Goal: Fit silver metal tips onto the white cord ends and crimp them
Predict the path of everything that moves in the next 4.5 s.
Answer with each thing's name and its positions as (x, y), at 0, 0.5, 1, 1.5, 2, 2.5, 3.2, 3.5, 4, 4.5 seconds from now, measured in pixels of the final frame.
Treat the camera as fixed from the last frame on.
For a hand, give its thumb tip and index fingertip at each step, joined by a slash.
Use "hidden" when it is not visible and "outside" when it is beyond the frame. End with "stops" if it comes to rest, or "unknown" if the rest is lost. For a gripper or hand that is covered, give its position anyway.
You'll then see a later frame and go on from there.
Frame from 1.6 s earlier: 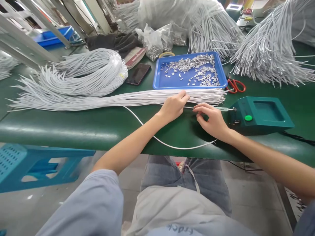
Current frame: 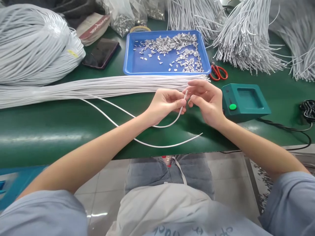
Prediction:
left hand: (193, 102)/(188, 104) (193, 101)/(185, 103) (194, 102)/(185, 103) (192, 98)/(184, 101) (191, 101)/(181, 98) (192, 104)/(178, 98) (193, 101)/(184, 100) (194, 102)/(186, 102) stops
right hand: (187, 93)/(185, 85) (184, 95)/(184, 84) (187, 95)/(188, 86) (187, 96)/(188, 87) (184, 98)/(187, 88) (183, 99)/(188, 89) (189, 91)/(190, 87) (188, 91)/(189, 85) (186, 94)/(191, 89) (184, 97)/(189, 91)

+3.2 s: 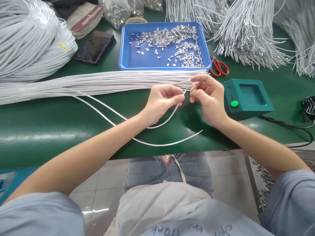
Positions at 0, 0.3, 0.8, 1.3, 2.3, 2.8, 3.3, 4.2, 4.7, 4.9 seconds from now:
left hand: (192, 98)/(183, 97) (193, 99)/(186, 99) (196, 101)/(187, 102) (195, 101)/(187, 101) (197, 105)/(187, 103) (197, 105)/(186, 104) (194, 96)/(187, 101) (198, 101)/(189, 105) (195, 96)/(189, 102) (197, 98)/(189, 105)
right hand: (189, 87)/(189, 82) (187, 87)/(189, 80) (185, 90)/(190, 85) (183, 93)/(189, 87) (183, 94)/(186, 81) (184, 92)/(186, 86) (188, 88)/(187, 78) (186, 91)/(190, 83) (191, 90)/(198, 86) (186, 90)/(197, 86)

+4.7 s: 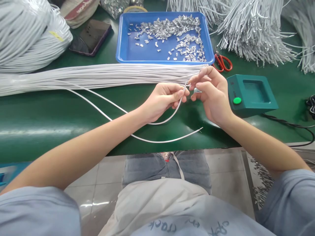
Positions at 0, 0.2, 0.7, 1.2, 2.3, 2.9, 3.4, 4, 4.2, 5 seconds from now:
white cord: (164, 122) (166, 123) (164, 122) (163, 121) (163, 121) (159, 114) (158, 123) (156, 121) (155, 120) (161, 123)
left hand: (196, 91)/(189, 98) (198, 94)/(189, 101) (197, 92)/(187, 97) (197, 100)/(186, 96) (197, 97)/(187, 101) (181, 93)/(183, 97) (192, 89)/(188, 94) (184, 90)/(183, 96) (179, 88)/(182, 91) (187, 98)/(188, 88)
right hand: (192, 85)/(200, 81) (186, 85)/(198, 80) (188, 82)/(194, 83) (185, 86)/(192, 83) (184, 84)/(189, 74) (188, 97)/(195, 88) (186, 86)/(182, 78) (182, 88)/(189, 95) (191, 78)/(192, 88) (204, 95)/(203, 98)

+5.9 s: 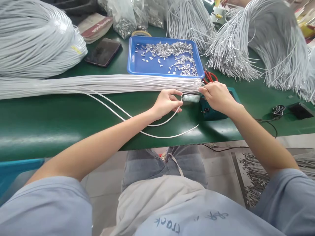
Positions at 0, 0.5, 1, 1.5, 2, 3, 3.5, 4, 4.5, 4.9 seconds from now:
white cord: (162, 124) (157, 131) (164, 130) stops
white cord: hidden hidden hidden (166, 80) (170, 118) (163, 119) stops
left hand: (183, 104)/(183, 97) (187, 126)/(183, 129) (166, 93)/(166, 94) (168, 83)/(167, 83) (196, 134)/(189, 131) (189, 95)/(177, 103) (189, 97)/(180, 103) (189, 100)/(179, 105) (189, 102)/(181, 103) (190, 100)/(181, 103)
right hand: (199, 89)/(205, 98) (179, 97)/(177, 105) (170, 123)/(167, 127) (170, 116)/(168, 119) (170, 108)/(168, 111) (183, 93)/(179, 83) (184, 93)/(183, 94) (187, 90)/(188, 87) (183, 93)/(186, 87) (184, 92)/(186, 86)

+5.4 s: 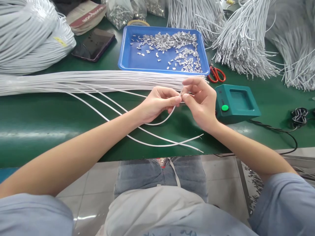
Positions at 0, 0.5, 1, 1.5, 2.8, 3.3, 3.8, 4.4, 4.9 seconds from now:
right hand: (180, 92)/(182, 86) (180, 91)/(185, 85) (182, 91)/(185, 84) (187, 90)/(186, 78) (183, 90)/(186, 82) (183, 91)/(191, 83) (188, 86)/(192, 82) (180, 90)/(190, 85) (179, 92)/(187, 84)

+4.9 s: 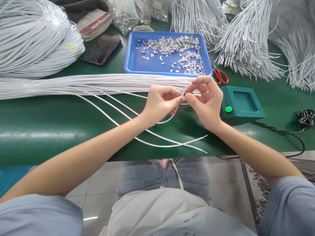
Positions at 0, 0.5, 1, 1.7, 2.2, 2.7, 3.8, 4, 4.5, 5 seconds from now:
white cord: (165, 121) (166, 124) (163, 119) (161, 124) (154, 119) (164, 126) (168, 124) (168, 125) (167, 129) (170, 130)
left hand: (195, 99)/(183, 102) (197, 100)/(188, 108) (182, 94)/(180, 98) (183, 99)/(183, 104) (180, 94)/(184, 97) (182, 105)/(185, 97) (186, 109)/(187, 102) (185, 109)/(186, 102) (195, 122)/(194, 122) (176, 106)/(178, 109)
right hand: (184, 93)/(191, 86) (185, 93)/(191, 85) (186, 94)/(187, 87) (187, 89)/(184, 98) (190, 90)/(189, 94) (202, 104)/(201, 100) (197, 106)/(200, 105) (206, 93)/(204, 97) (235, 72)/(222, 85) (214, 73)/(196, 89)

